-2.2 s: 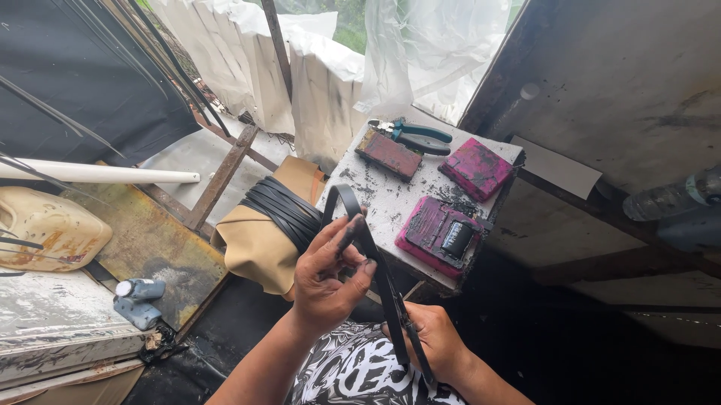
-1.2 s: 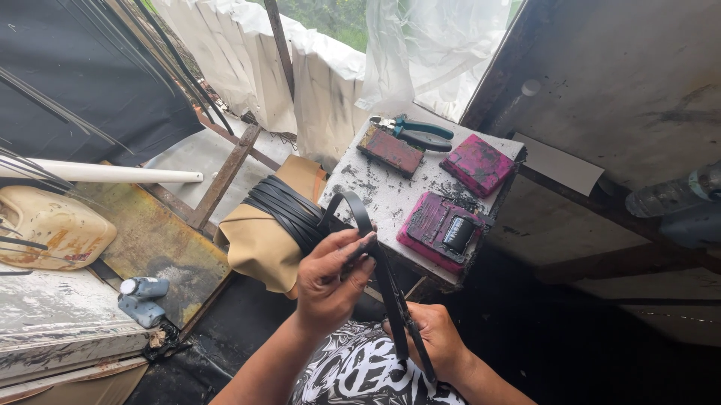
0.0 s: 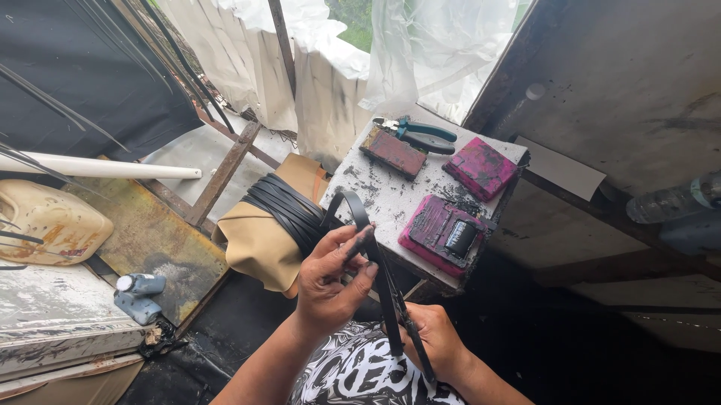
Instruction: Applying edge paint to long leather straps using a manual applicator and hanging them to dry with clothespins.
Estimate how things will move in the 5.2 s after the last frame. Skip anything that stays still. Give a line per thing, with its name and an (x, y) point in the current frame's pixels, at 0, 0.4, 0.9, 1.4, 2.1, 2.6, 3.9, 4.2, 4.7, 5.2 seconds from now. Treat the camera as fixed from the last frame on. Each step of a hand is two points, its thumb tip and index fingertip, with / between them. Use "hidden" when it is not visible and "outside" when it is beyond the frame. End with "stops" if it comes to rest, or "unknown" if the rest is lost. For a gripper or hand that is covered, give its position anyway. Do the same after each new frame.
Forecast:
long black leather strap: (380, 268) (394, 267) (391, 270) (393, 270) (390, 271) (391, 265) (395, 267) (392, 263) (396, 263) (400, 263)
left hand: (376, 269)/(366, 235) (393, 282)/(380, 238) (385, 272)/(381, 240) (390, 284)/(376, 239) (381, 265)/(382, 244) (389, 280)/(376, 233) (394, 287)/(387, 246) (384, 266)/(385, 242) (392, 275)/(380, 237) (396, 278)/(388, 242)
right hand: (389, 319)/(398, 339) (387, 319)/(377, 292) (392, 318)/(408, 337) (386, 320)/(382, 318) (394, 317)/(398, 339) (388, 321)/(378, 305) (391, 318)/(396, 331) (394, 314)/(399, 334) (388, 311)/(380, 304) (395, 305)/(392, 318)

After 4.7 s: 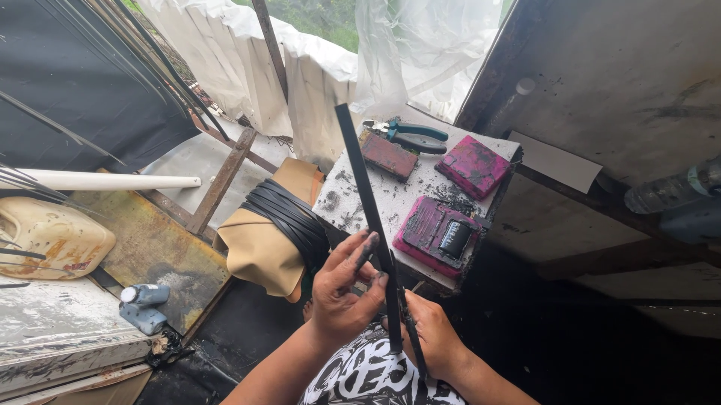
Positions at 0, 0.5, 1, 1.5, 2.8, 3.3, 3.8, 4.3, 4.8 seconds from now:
long black leather strap: (388, 267) (392, 266) (393, 270) (400, 274) (398, 279) (406, 283) (408, 285) (401, 286) (405, 289)
left hand: (385, 278)/(370, 241) (388, 281)/(379, 245) (383, 270)/(383, 247) (399, 284)/(389, 250) (394, 279)/(386, 250) (402, 287)/(395, 253) (406, 288)/(397, 255) (395, 277)/(387, 248) (400, 284)/(392, 253)
right hand: (383, 314)/(375, 307) (389, 308)/(387, 321) (391, 311)/(402, 330) (392, 314)/(379, 283) (392, 312)/(388, 320) (387, 312)/(381, 281) (398, 312)/(399, 323) (394, 314)/(406, 330) (396, 309)/(390, 316)

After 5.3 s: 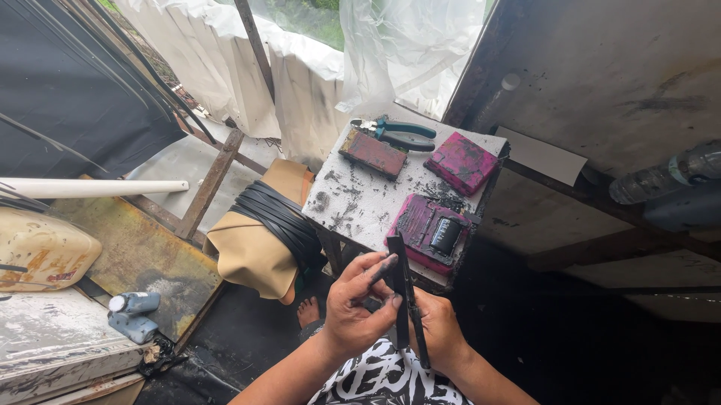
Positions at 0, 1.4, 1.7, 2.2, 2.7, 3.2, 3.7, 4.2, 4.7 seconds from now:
long black leather strap: (401, 292) (345, 299) (287, 261) (399, 355) (409, 361) (424, 276) (400, 220) (383, 203) (382, 188)
large black-handled scissors: (416, 314) (437, 153) stops
left hand: (397, 295)/(390, 258) (338, 296)/(337, 254) (174, 198)/(145, 173) (388, 368)/(404, 313) (392, 385)/(406, 353) (317, 260)/(335, 231) (303, 230)/(308, 212) (300, 195)/(304, 186) (308, 174)/(317, 169)
right hand: (394, 304)/(382, 294) (370, 359)/(357, 310) (413, 357)/(436, 364) (407, 372)/(434, 375) (427, 371)/(445, 376) (548, 310)/(538, 276) (507, 259)/(496, 248) (477, 235)/(473, 231) (461, 225)/(453, 221)

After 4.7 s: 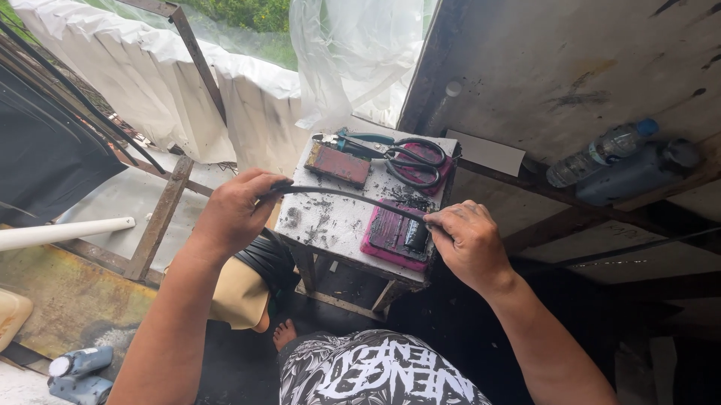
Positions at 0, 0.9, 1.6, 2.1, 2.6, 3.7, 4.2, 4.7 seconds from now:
long black leather strap: (355, 197) (360, 213) (416, 232) (454, 242) (448, 232) (406, 229) (463, 249) (489, 248)
left hand: (280, 192)/(289, 186) (298, 195)/(296, 190) (349, 210)/(348, 210) (385, 220)/(386, 218) (380, 208)/(381, 205) (342, 207)/(336, 208) (391, 224)/(391, 223) (426, 236)/(424, 222)
right hand: (433, 222)/(425, 220) (429, 234)/(423, 234) (487, 254)/(482, 253) (529, 268)/(524, 267) (525, 263)/(519, 261) (476, 249)/(469, 249) (536, 278)/(531, 275) (558, 277)/(554, 265)

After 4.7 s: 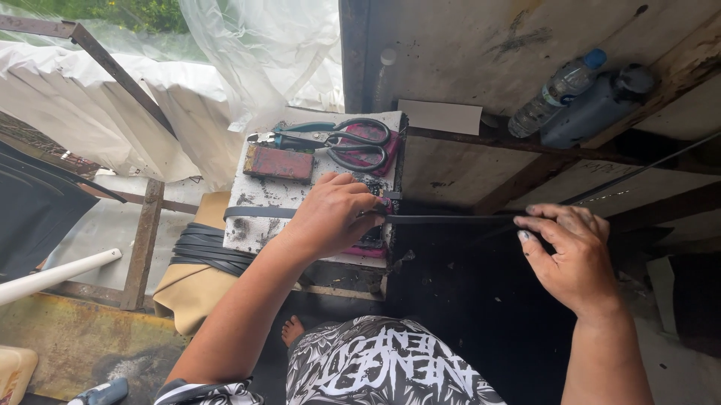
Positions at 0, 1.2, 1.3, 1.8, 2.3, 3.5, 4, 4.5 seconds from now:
long black leather strap: (448, 219) (314, 209) (314, 210) (358, 221) (412, 228) (373, 221) (332, 216) (377, 222)
left hand: (382, 219)/(378, 206) (258, 202)/(257, 195) (258, 205)/(256, 199) (301, 213)/(300, 209) (353, 219)/(349, 218) (331, 219)/(336, 203) (282, 213)/(280, 207) (322, 215)/(319, 213)
right hand: (523, 235)/(517, 224) (379, 216)/(366, 217) (380, 218)/(366, 218) (423, 230)/(410, 231) (480, 239)/(469, 240) (423, 226)/(408, 222) (396, 224)/(379, 220) (443, 231)/(428, 229)

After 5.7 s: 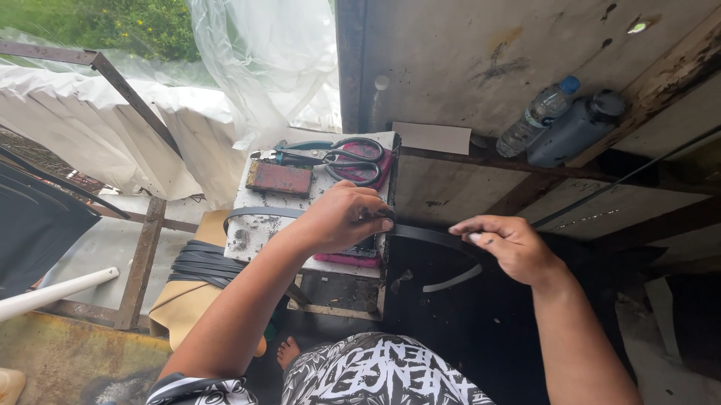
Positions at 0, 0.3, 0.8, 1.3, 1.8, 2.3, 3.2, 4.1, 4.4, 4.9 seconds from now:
long black leather strap: (422, 234) (396, 233) (328, 218) (347, 224) (393, 231) (424, 231) (407, 226) (316, 216) (339, 221) (395, 229)
left hand: (391, 222)/(380, 222) (367, 220)/(367, 219) (267, 220)/(267, 210) (288, 217)/(285, 215) (330, 221)/(330, 217) (359, 222)/(356, 217) (373, 213)/(369, 214) (273, 213)/(273, 206) (290, 218)/(290, 211) (340, 224)/(338, 220)
right hand: (474, 234)/(455, 227) (426, 237)/(410, 227) (399, 229)/(387, 226) (415, 233)/(403, 232) (462, 243)/(450, 240) (492, 243)/(481, 238) (449, 224)/(432, 220) (381, 223)/(365, 220) (400, 227)/(385, 224) (455, 239)/(443, 239)

